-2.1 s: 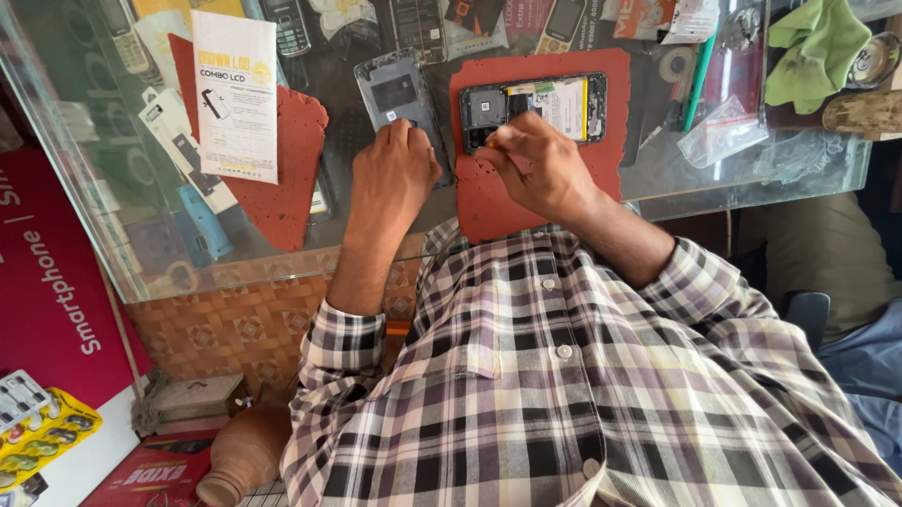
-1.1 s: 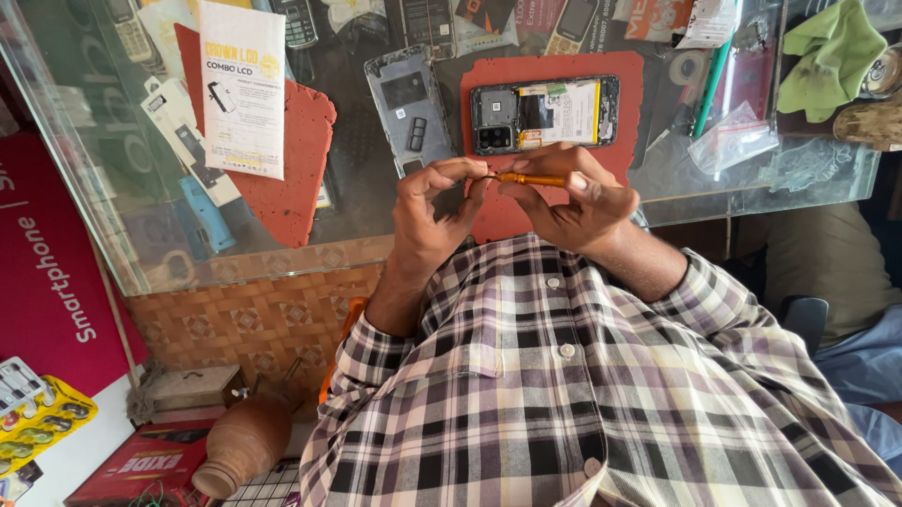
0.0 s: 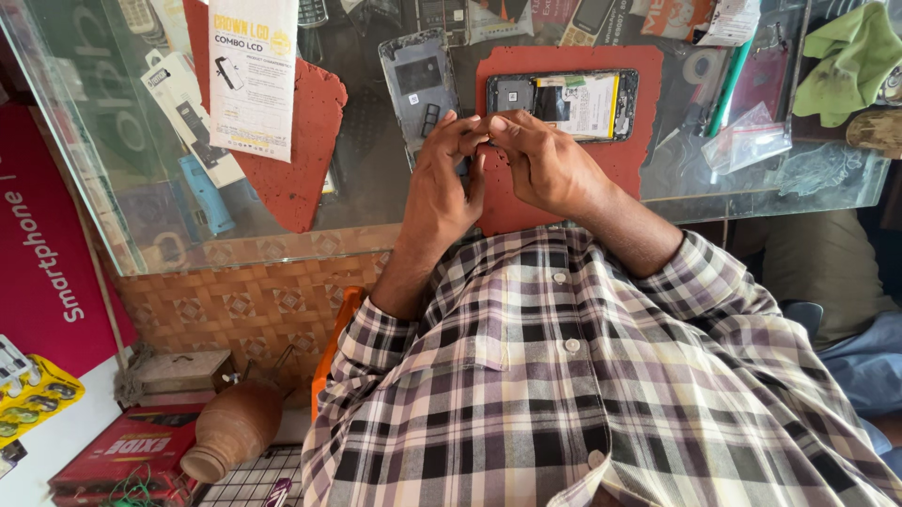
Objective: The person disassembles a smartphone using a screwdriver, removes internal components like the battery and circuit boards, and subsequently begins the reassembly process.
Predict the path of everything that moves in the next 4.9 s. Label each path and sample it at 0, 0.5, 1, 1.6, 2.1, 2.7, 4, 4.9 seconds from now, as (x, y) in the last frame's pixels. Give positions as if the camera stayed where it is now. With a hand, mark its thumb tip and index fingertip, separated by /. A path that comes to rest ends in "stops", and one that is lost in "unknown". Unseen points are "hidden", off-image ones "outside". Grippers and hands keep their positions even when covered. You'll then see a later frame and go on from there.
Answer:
orange precision screwdriver: hidden hidden hidden (491, 123) (497, 122) hidden (781, 52) (784, 64)
crumpled white and black glue tube: (730, 21) (730, 21) (730, 21) (730, 21) (730, 21) (730, 21) (730, 21) outside
left hand: (480, 153)/(467, 130) (482, 156)/(470, 130) (485, 158)/(470, 134) (501, 148)/(465, 112) (500, 150)/(475, 112) (494, 150)/(476, 100) (518, 163)/(501, 102) (584, 151)/(572, 86)
right hand: (508, 140)/(498, 116) (505, 139)/(498, 116) (499, 138)/(497, 116) (503, 133)/(508, 113) (498, 131)/(509, 99) (491, 154)/(486, 132) (786, 65)/(825, 14) (791, 13)/outside

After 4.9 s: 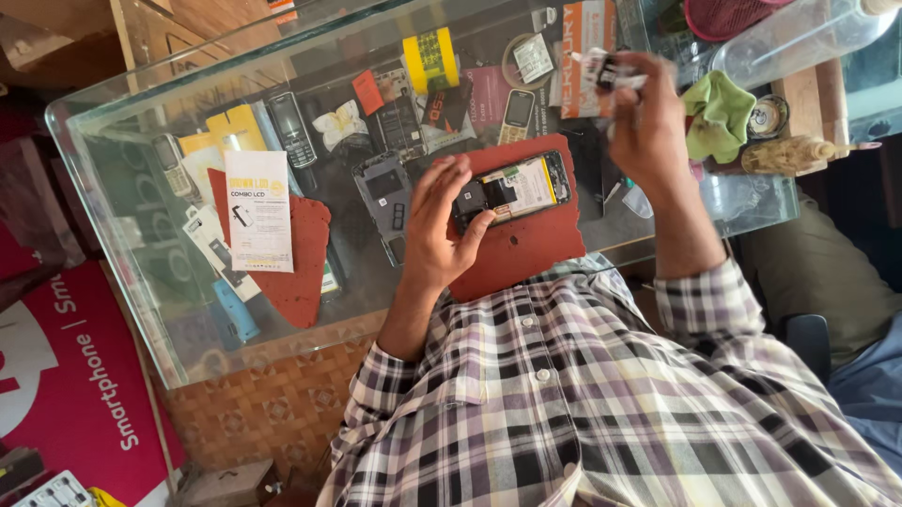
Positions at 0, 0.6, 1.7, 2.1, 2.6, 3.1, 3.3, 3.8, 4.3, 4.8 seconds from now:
crumpled white and black glue tube: (615, 73) (524, 197) (499, 191) (489, 190) (469, 193) (468, 201) (471, 204) (470, 219) (472, 227) (474, 233)
left hand: (492, 211)/(467, 167) (520, 198)/(517, 207) (498, 189)/(495, 158) (450, 231)/(409, 191) (471, 243)/(398, 189) (471, 241)/(404, 188) (473, 240)/(420, 187) (472, 239)/(426, 184) (471, 237)/(428, 183) (464, 238)/(415, 179)
right hand: (618, 84)/(623, 59) (539, 192)/(532, 165) (498, 200)/(499, 163) (488, 196)/(489, 176) (483, 196)/(470, 179) (491, 204)/(471, 189) (493, 208)/(470, 196) (494, 222)/(470, 210) (498, 230)/(474, 220) (500, 241)/(476, 224)

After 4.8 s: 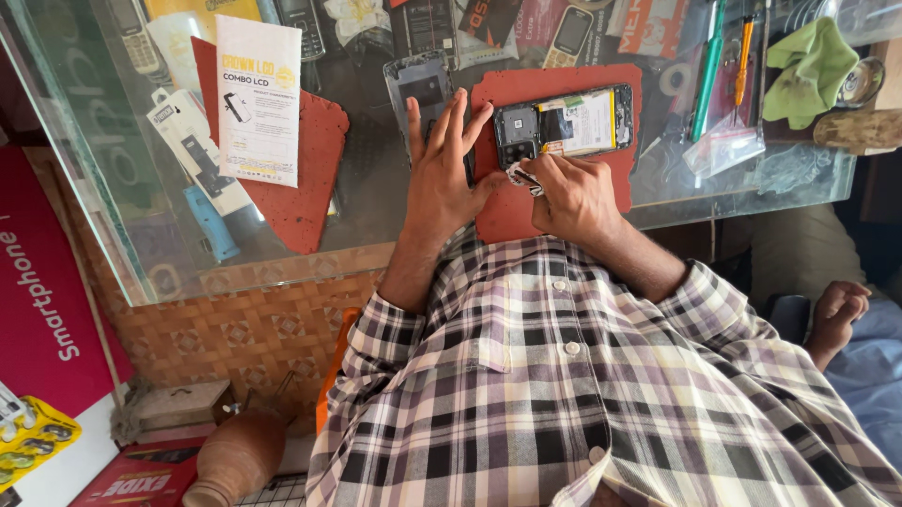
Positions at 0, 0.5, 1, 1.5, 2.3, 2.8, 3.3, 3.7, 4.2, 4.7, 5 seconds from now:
crumpled white and black glue tube: (524, 176) (555, 171) (506, 187) (508, 191) (534, 188) (556, 187) (576, 185) (595, 180) (612, 178) (600, 183) (615, 179)
left hand: (515, 180)/(469, 99) (491, 170)/(455, 99) (472, 166)/(458, 103) (478, 163)/(453, 99) stops
right hand: (551, 190)/(530, 165) (546, 174)/(554, 148) (513, 196)/(512, 171) (516, 198)/(515, 178) (543, 193)/(543, 190) (560, 184)/(564, 186) (577, 176)/(582, 185) (599, 174)/(599, 180) (612, 166)/(614, 181) (600, 171)/(605, 183) (612, 164)/(616, 176)

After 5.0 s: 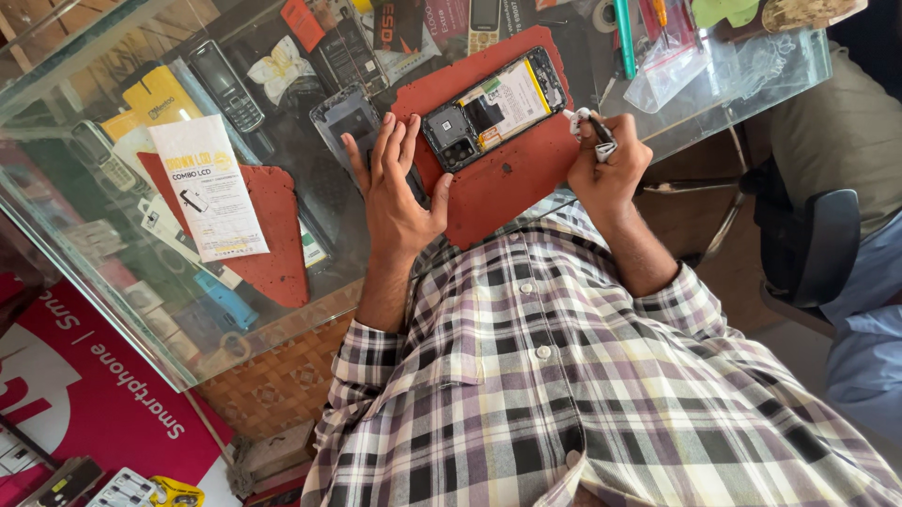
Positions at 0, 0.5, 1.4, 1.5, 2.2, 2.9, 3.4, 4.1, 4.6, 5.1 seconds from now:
crumpled white and black glue tube: (595, 132) (591, 64) (600, 80) (602, 85) (614, 114) (620, 119) (461, 129) (458, 124) (473, 109) (497, 93)
left hand: (451, 170)/(402, 126) (463, 173)/(397, 125) (464, 170)/(403, 120) (464, 168)/(401, 119) (465, 169)/(406, 122) stops
right hand: (587, 119)/(595, 129) (578, 54)/(591, 57) (595, 70)/(603, 76) (596, 75)/(606, 81) (606, 100)/(617, 108) (605, 101)/(614, 110) (475, 133)/(459, 108) (478, 132)/(460, 108) (493, 117)/(481, 96) (501, 101)/(500, 82)

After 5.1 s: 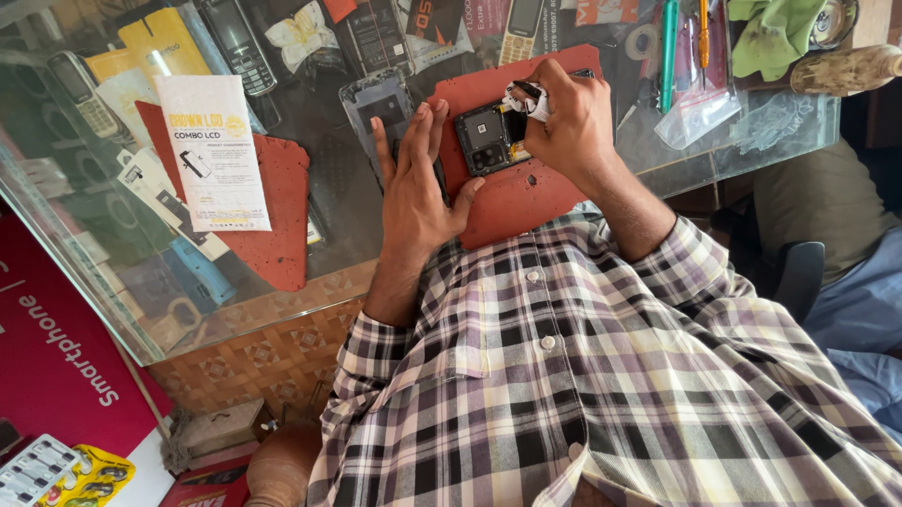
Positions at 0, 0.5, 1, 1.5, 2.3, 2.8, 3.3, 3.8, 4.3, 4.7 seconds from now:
crumpled white and black glue tube: (527, 100) (550, 94) (572, 89) (597, 84) (626, 85) (615, 106) (500, 114) (491, 112) (491, 112) (503, 121)
left hand: (485, 174)/(423, 112) (485, 176)/(423, 113) (485, 177)/(425, 114) (485, 177)/(425, 114) (484, 176)/(431, 113) (488, 177)/(435, 108) (470, 161)/(441, 111) (459, 166)/(434, 116) (458, 167)/(433, 116) (442, 178)/(434, 145)
right hand: (529, 108)/(533, 90) (549, 92)/(558, 85) (577, 102)/(575, 76) (600, 97)/(602, 76) (620, 93)/(631, 71) (594, 102)/(607, 88) (510, 126)/(500, 97) (507, 121)/(499, 96) (506, 120)/(508, 95) (505, 134)/(512, 104)

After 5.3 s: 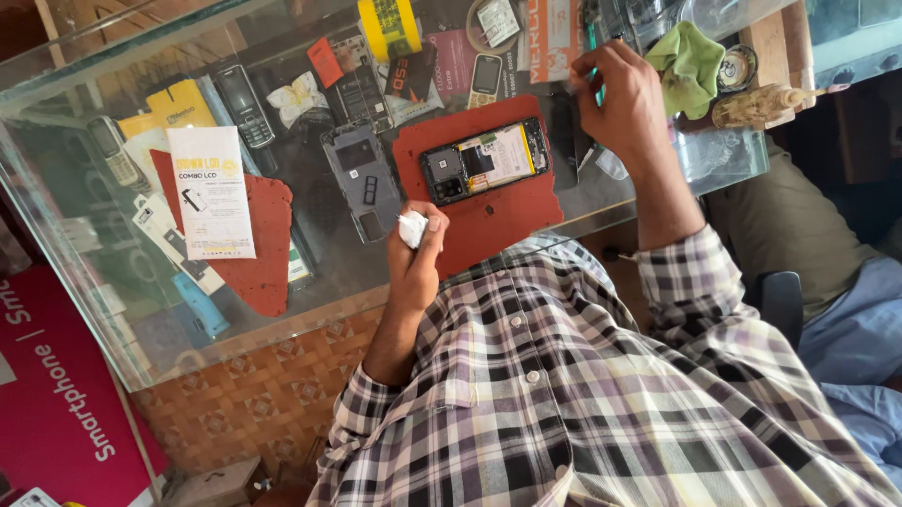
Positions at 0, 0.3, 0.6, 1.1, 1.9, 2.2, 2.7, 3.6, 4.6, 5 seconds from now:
crumpled white and black glue tube: (413, 230) (434, 236) (457, 216) (483, 200) (484, 207) (484, 208) (487, 206) (494, 202) (507, 143) hidden
left hand: (435, 218)/(441, 225) (461, 213)/(449, 237) (484, 194)/(465, 216) (493, 185)/(472, 179) (494, 175)/(464, 180) (495, 180)/(465, 181) (498, 184)/(466, 181) (494, 184)/(477, 184) (534, 186)/(475, 117) (356, 190)/(329, 179)
right hand: (576, 78)/(580, 67) (549, 108)/(552, 95) (556, 108)/(558, 105) (547, 208)/(548, 205) (540, 229)/(542, 224) (538, 229)/(542, 224) (543, 231)/(544, 224) (527, 200)/(527, 196) (530, 143)/(537, 114) unknown

